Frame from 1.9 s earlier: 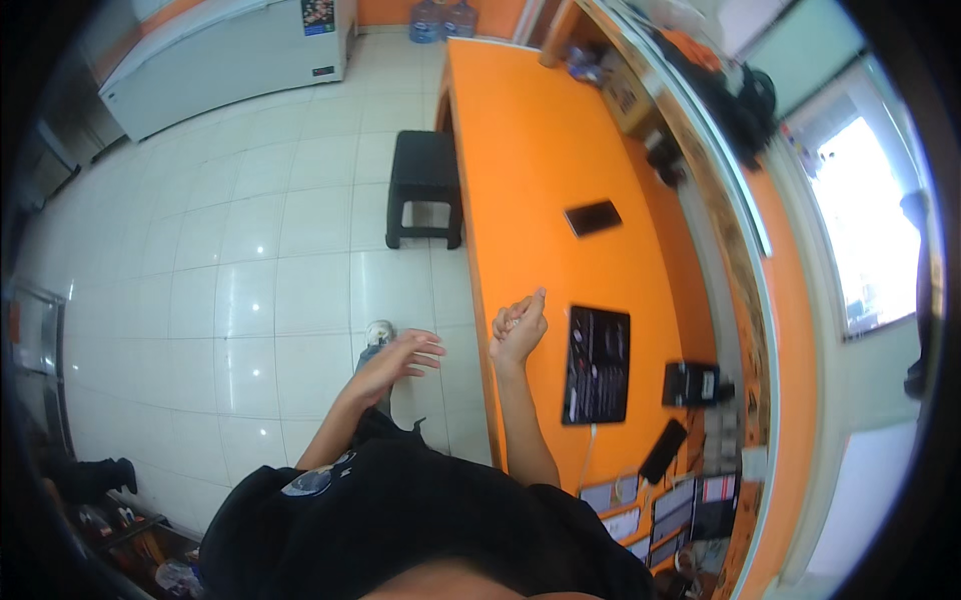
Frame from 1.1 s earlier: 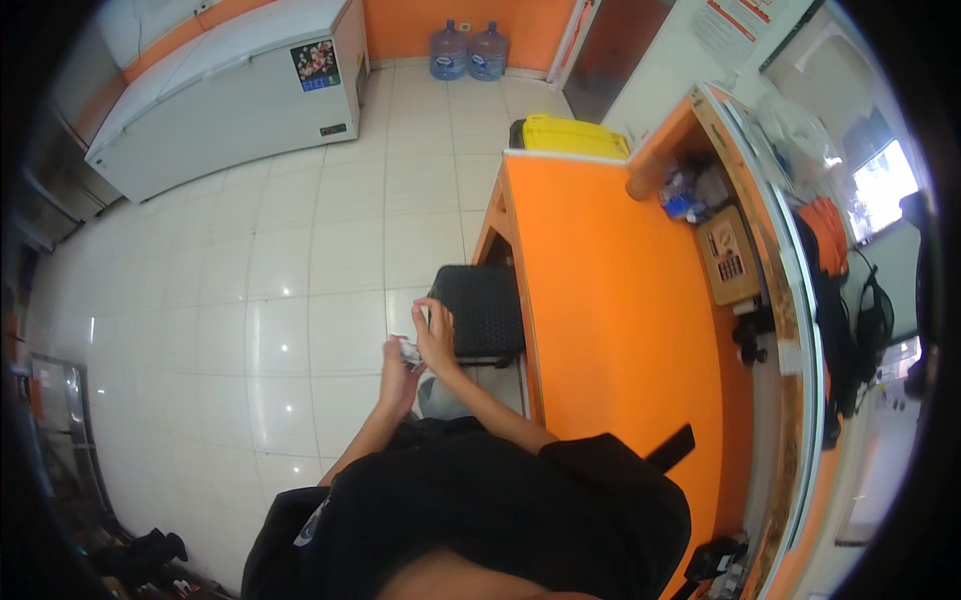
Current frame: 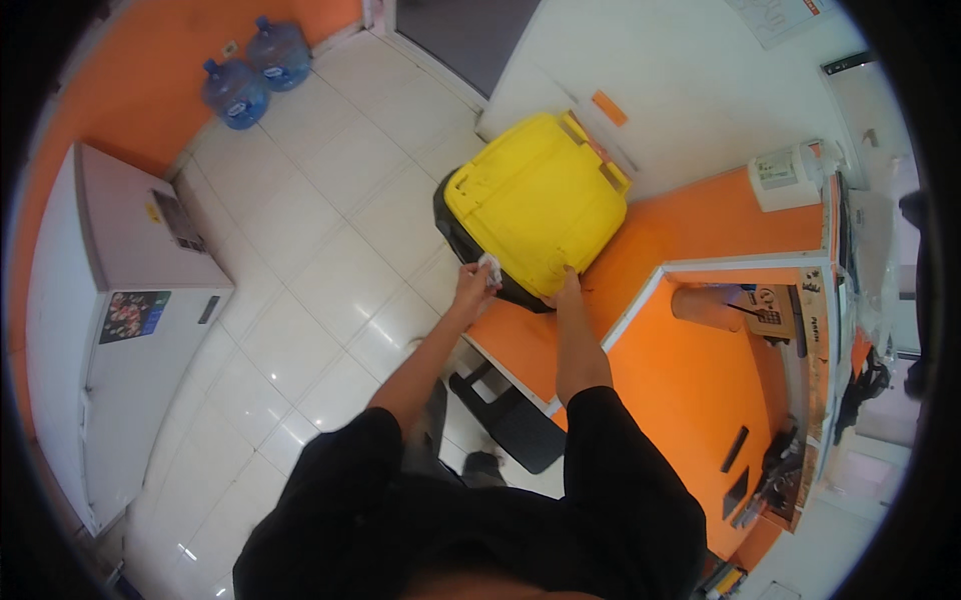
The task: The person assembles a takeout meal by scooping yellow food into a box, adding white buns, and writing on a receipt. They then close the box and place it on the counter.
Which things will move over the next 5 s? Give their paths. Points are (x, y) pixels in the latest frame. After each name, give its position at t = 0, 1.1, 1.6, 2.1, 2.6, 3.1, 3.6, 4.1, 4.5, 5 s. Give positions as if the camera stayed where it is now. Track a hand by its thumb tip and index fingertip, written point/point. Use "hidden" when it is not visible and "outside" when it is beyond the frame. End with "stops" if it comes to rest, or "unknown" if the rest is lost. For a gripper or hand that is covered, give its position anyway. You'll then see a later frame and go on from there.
yellow trash bin lid: (536, 202) (579, 254) (579, 254) hidden hidden hidden hidden hidden hidden hidden
left hand: (488, 260)/(479, 264) (441, 403)/(442, 410) (634, 534)/(632, 529) (735, 506)/(734, 503) (746, 501)/(749, 492) (755, 463)/(770, 448) stops
right hand: (566, 269)/(561, 276) (535, 534)/(525, 526) outside/(604, 599) (698, 551)/(696, 546) (782, 441)/(779, 438) (784, 432)/(782, 430) (786, 437)/(785, 434) stops

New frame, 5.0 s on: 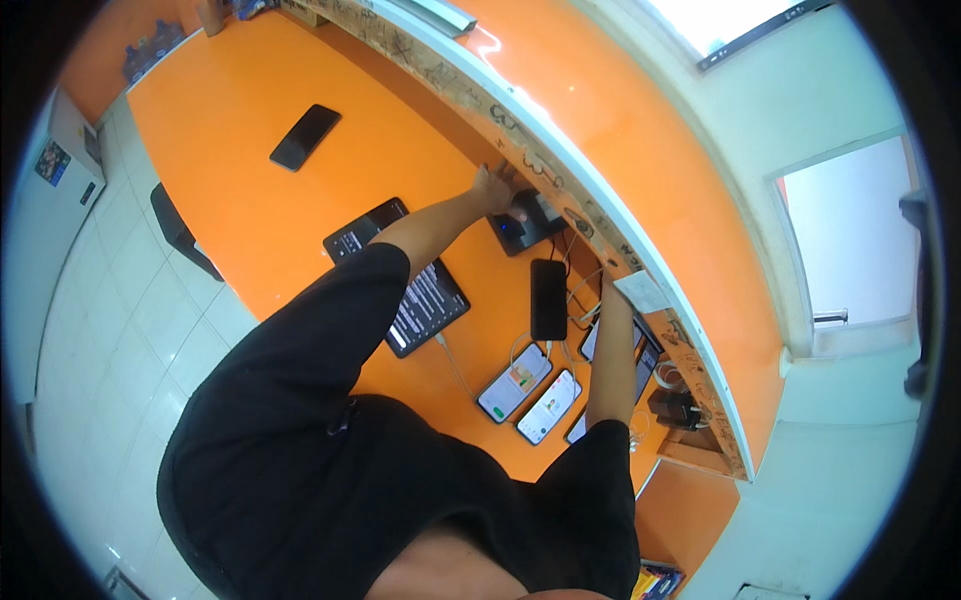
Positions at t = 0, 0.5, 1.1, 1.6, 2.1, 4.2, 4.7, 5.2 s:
long printed receipt: (547, 210) (547, 234) (440, 497) (425, 596) outside (658, 545) (657, 544) outside
printed cardboard takeout box: hidden hidden hidden hidden hidden (652, 564) (653, 586) outside
right hand: (606, 232)/(611, 237) (562, 244)/(562, 244) (453, 492)/(456, 477) (389, 574)/(400, 564) outside (632, 576)/(635, 577) (649, 596)/(650, 597) outside

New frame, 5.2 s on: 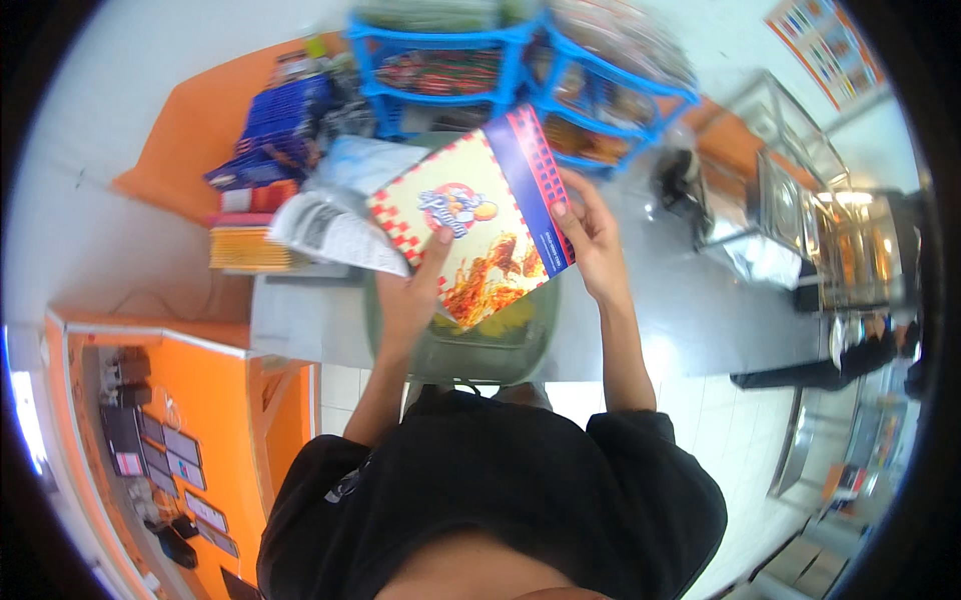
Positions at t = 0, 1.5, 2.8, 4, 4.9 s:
long printed receipt: (338, 235) (648, 365) (549, 277) (568, 245) (557, 315)
printed cardboard takeout box: (473, 217) (734, 301) (657, 345) (666, 330) (624, 317)
left hand: (444, 235)/(419, 207) (726, 259)/(706, 143) (599, 300)/(590, 287) (602, 281)/(589, 261) (552, 308)/(544, 286)
right hand: (555, 207)/(551, 180) (729, 306)/(724, 289) (674, 369)/(666, 332) (635, 363)/(648, 298) (668, 317)/(658, 307)

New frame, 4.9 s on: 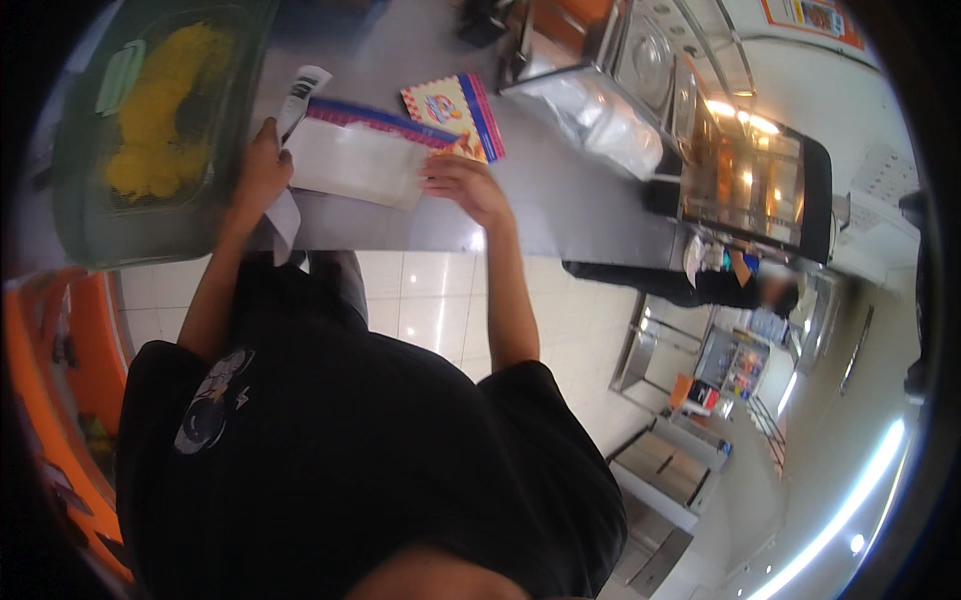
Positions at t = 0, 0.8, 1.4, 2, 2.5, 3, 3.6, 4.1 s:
long printed receipt: (287, 157) (439, 193) (327, 112) (325, 146) (304, 165) (303, 161) (265, 166) (236, 102)
printed cardboard takeout box: (360, 154) (358, 69) stops
printed cardboard takeout box: (453, 117) (442, 171) (436, 161) (459, 169) (355, 193) (364, 192) (350, 165) (339, 143)
left hand: (278, 148)/(273, 121) (436, 230)/(441, 174) (393, 137)/(399, 136) (370, 164)/(338, 155) (310, 194)/(283, 170) (308, 189)/(291, 157) (273, 161)/(251, 139) (236, 62)/(267, 62)
right hand: (448, 166)/(438, 154) (459, 202)/(444, 179) (441, 179)/(431, 178) (452, 159)/(430, 142) (318, 213)/(315, 199) (349, 220)/(337, 199) (411, 169)/(421, 155) (366, 170)/(380, 142)

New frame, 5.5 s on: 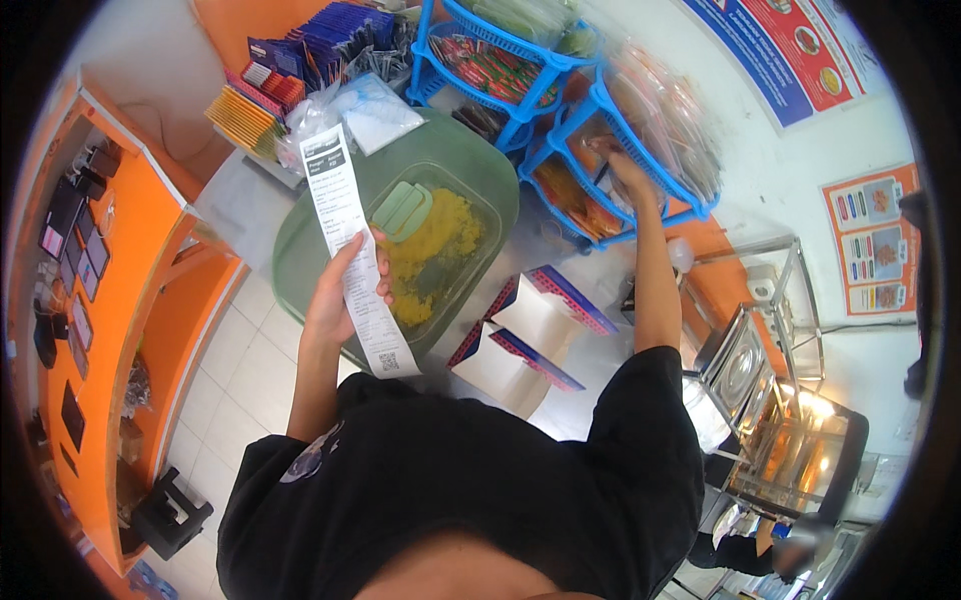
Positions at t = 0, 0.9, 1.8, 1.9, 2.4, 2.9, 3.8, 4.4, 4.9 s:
long printed receipt: (353, 252) (388, 270) (419, 296) (420, 299) (439, 331) (440, 354) (407, 341) (440, 320) (446, 315)
orange-brown sauce packet: hidden hidden hidden hidden (491, 375) (476, 387) stops
left hand: (358, 235)/(383, 236) (395, 253)/(414, 259) (433, 306)/(446, 312) (435, 305)/(448, 312) (446, 341)/(448, 344) (444, 355)/(445, 358) (384, 326)/(437, 347) (403, 291)/(477, 303) (430, 273)/(481, 276)
right hand: (593, 144)/(592, 141) (595, 155)/(595, 152) (524, 336)/(530, 330) (533, 330)/(540, 324) (494, 384)/(498, 371) (529, 325)/(532, 305) (510, 323)/(504, 304) (534, 309)/(524, 292) (444, 408)/(440, 403)

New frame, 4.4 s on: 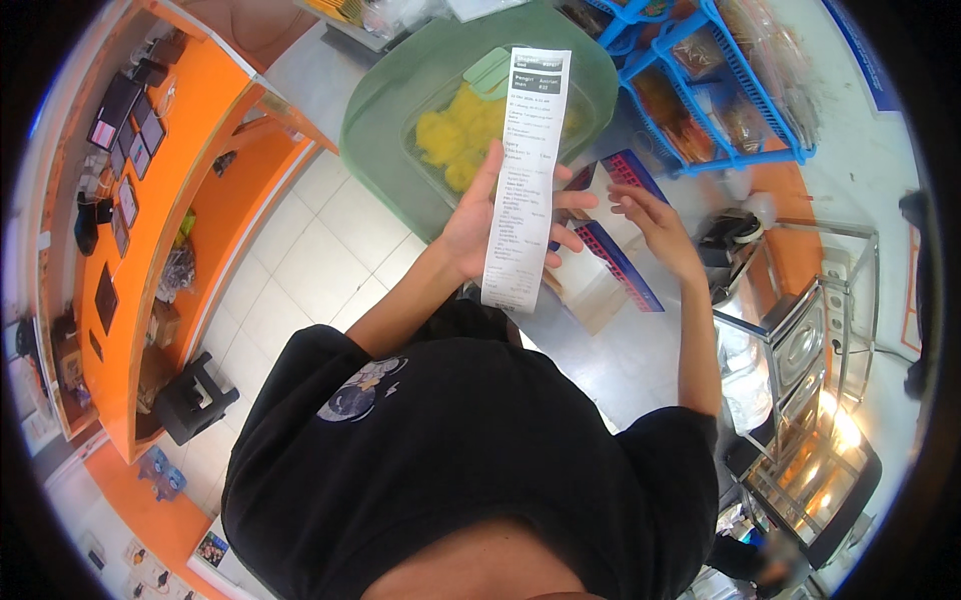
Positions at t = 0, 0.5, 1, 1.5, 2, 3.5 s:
long printed receipt: (526, 180) (535, 173) (551, 145) (598, 133) (317, 87) (290, 111)
left hand: (489, 143)/(570, 168) (526, 119)/(582, 134) (590, 87)/(579, 76) (599, 115)/(610, 88) (329, 94)/(351, 76) (317, 117)/(329, 111)
right hand: (622, 203)/(611, 188) (511, 283)/(505, 280) (531, 266)/(519, 280) (565, 246)/(544, 259) outside outside

